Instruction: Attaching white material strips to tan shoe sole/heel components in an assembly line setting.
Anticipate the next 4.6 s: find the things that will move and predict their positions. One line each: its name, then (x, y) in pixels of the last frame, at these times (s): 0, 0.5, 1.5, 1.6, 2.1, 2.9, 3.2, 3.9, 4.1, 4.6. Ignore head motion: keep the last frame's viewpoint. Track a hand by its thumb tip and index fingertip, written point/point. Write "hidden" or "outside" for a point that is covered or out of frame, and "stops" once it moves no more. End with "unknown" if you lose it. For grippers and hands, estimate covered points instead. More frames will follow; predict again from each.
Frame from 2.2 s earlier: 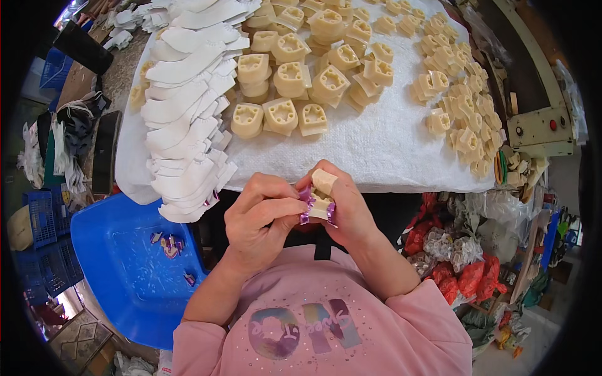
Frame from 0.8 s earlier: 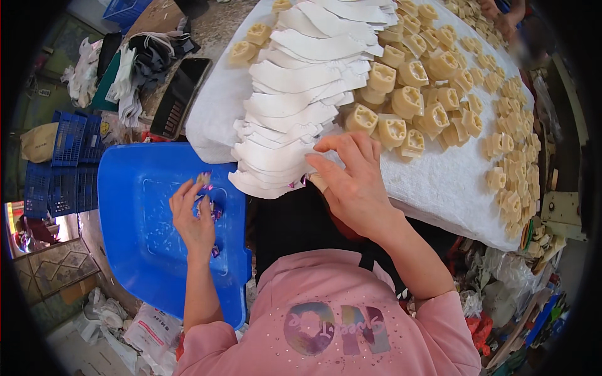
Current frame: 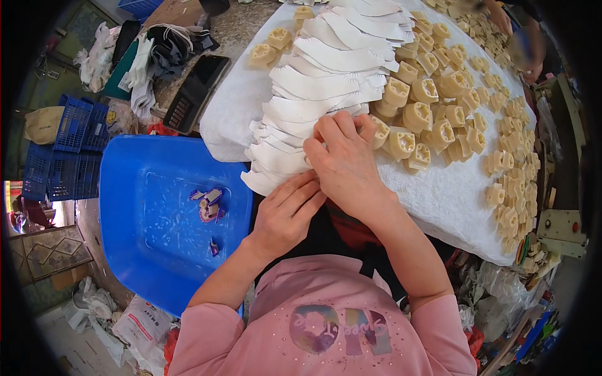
tan plastic heel block: (420, 156) (420, 156) (420, 156) (420, 156) (420, 155) (464, 190) (426, 216) (415, 217) (416, 209) (407, 202)
curved white strip with purple foil face: hidden hidden (386, 163) (417, 179) (375, 194) (382, 172) (388, 187) (389, 198) (396, 194) (393, 200)
left hand: (312, 203)/(321, 191) (266, 181)/(268, 173) (259, 173)/(269, 148) (261, 173)/(266, 142) (374, 194)/(381, 191) (392, 184)/(397, 183) (388, 191)/(408, 183) (388, 210)/(401, 190) (384, 202)/(388, 179) (388, 204)/(394, 193)
right hand: (317, 159)/(319, 155) (315, 160)/(313, 156) (398, 168)/(415, 158) (429, 183)/(449, 173) (417, 181)/(425, 160) (466, 198)/(467, 181) (414, 221)/(438, 209) (402, 215)/(430, 213) (404, 216)/(427, 212) (401, 225)/(403, 214)

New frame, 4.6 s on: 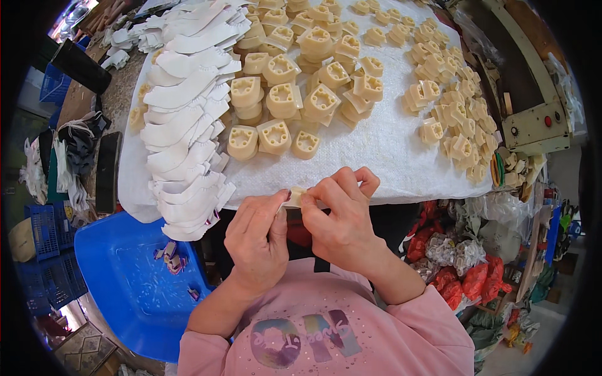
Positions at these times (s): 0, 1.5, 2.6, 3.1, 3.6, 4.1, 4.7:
tan plastic heel block: (297, 197) (269, 194) (313, 231) (311, 215) (314, 212) (314, 212) (300, 212)
curved white strip with purple foil face: (288, 199) (276, 180) (313, 235) (307, 216) (306, 210) (302, 213) (295, 199)
left hand: (282, 206)/(283, 193) (263, 205)/(258, 204) (302, 235)/(297, 238) (303, 222)/(303, 216) (310, 216)/(304, 209) (306, 228)/(312, 227) (293, 215)/(296, 177)
right hand: (315, 218)/(304, 209) (307, 224)/(314, 203) (322, 217)/(311, 203) (327, 198)/(315, 169) (318, 217)/(319, 203) (320, 225)/(308, 188) (305, 224)/(299, 187)

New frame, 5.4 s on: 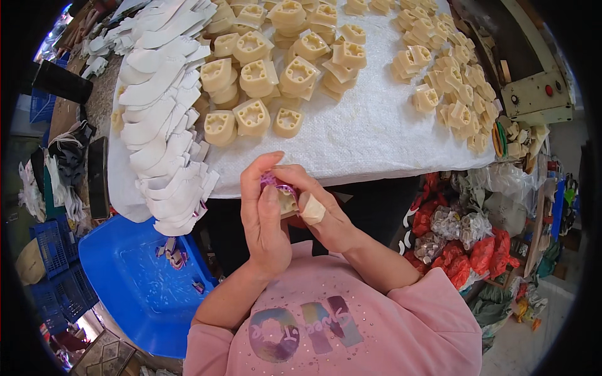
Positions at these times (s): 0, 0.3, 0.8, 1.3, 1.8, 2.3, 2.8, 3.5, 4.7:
tan plastic heel block: (284, 198) (283, 193) (282, 191) (295, 198) (294, 196) (282, 186) (282, 192) (146, 250) hidden
curved white strip with purple foil face: (277, 183) (277, 181) (280, 181) (292, 212) (292, 178) (283, 167) (272, 180) (142, 247) hidden
left hand: (267, 189)/(268, 157) (271, 188)/(271, 155) (312, 225)/(263, 151) (294, 204)/(292, 175) (315, 198)/(287, 182) (299, 182)/(271, 178) (253, 171)/(306, 195) (148, 250)/(144, 237) (153, 215)/(141, 192)
right hand: (300, 199)/(271, 179) (293, 196)/(273, 167) (284, 195)/(289, 179) (302, 185)/(300, 180) (305, 177)/(289, 171) (292, 179)/(287, 159) (291, 173)/(279, 174) (224, 199)/(209, 184) (193, 199)/(171, 198)

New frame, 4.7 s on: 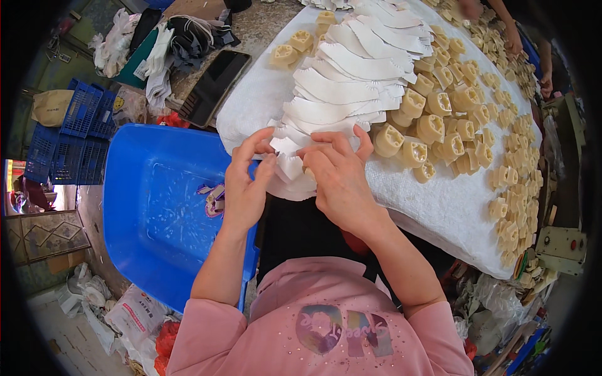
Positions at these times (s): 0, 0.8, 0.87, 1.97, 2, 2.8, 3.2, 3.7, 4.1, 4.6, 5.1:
tan plastic heel block: (424, 171) (424, 171) (424, 171) (432, 194) (435, 197) (424, 228) (418, 225) (417, 215) (410, 214) (416, 224) (414, 225)
curved white strip with purple foil face: (291, 164) (421, 202) (398, 212) (383, 183) (383, 183) (394, 197) (396, 200) (403, 200) (403, 211) (410, 220) (408, 218)
left hand: (271, 161)/(268, 133) (317, 173)/(320, 145) (361, 216)/(371, 191) (376, 185)/(388, 173) (376, 183)/(389, 173) (397, 203)/(413, 198) (398, 207)/(410, 199) (396, 202)/(400, 189) (397, 216)/(406, 207) (403, 221)/(411, 211) (407, 226)/(407, 227)
right hand: (321, 176)/(306, 161) (425, 217)/(431, 211) (409, 225)/(416, 220) (428, 203)/(438, 188) (429, 202)/(440, 188) (417, 226)/(445, 224) (412, 225)/(439, 221) (415, 225)/(431, 221) (412, 238)/(415, 229) (408, 235)/(419, 226) (409, 234)/(422, 223)

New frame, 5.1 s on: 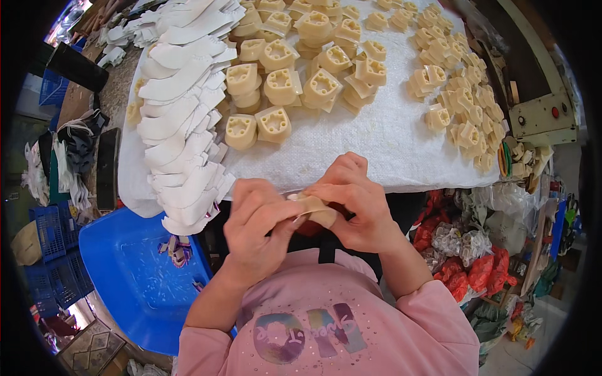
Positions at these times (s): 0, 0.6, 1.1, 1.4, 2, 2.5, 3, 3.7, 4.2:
tan plastic heel block: (309, 204) (312, 214) (308, 200) (319, 223) (313, 204) (319, 206) (323, 195) (320, 228) (300, 211)
curved white strip with purple foil face: (297, 199) (320, 195) (320, 216) (320, 228) (298, 197) (311, 201) (308, 195) (320, 242) (293, 199)
left hand: (304, 207)/(298, 211) (302, 224)/(304, 225) (300, 212)/(303, 209) (306, 225)/(306, 229) (303, 201)/(297, 190) (314, 203)/(310, 197) (315, 232)/(317, 204) (304, 230)/(296, 160) (292, 200)/(289, 170)
right hand: (313, 213)/(313, 198) (349, 196)/(330, 185) (326, 206)/(315, 189) (326, 220)/(312, 188) (323, 201)/(318, 189) (322, 202)/(329, 193) (326, 206)/(335, 153) (307, 204)/(298, 207) (308, 214)/(286, 189)

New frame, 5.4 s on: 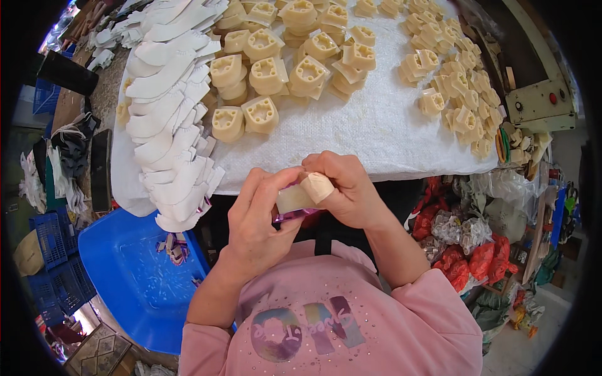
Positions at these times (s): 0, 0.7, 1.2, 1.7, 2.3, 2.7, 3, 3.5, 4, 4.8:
tan plastic heel block: (295, 199) (299, 191) (287, 185) (298, 198) (232, 218) (161, 245) hidden hidden hidden hidden
tan plastic heel block: (260, 114) (260, 114) (260, 114) (260, 114) (260, 114) (260, 114) (260, 114) (260, 114) (260, 114) (320, 133)
curved white strip with purple foil face: (293, 214) (302, 172) (287, 183) (288, 190) (242, 226) (164, 241) hidden hidden hidden hidden
curved white strip with purple foil face: hidden hidden hidden hidden hidden hidden hidden (186, 129) (208, 179) (224, 159)
left hand: (300, 206)/(298, 173) (309, 189)/(285, 173) (294, 192)/(301, 190) (286, 207)/(276, 198) (235, 230)/(229, 227) (165, 247)/(161, 243) (180, 230)/(170, 222) (207, 218)/(194, 204) (201, 181)/(229, 155) (231, 161)/(246, 142)
right hand: (303, 184)/(304, 183) (316, 168)/(296, 167) (298, 187)/(287, 170) (299, 163)/(286, 172) (240, 192)/(236, 193) (217, 185)/(193, 178) (211, 184)/(197, 175) (201, 155)/(185, 138) (284, 146)/(267, 119) (329, 147)/(321, 120)

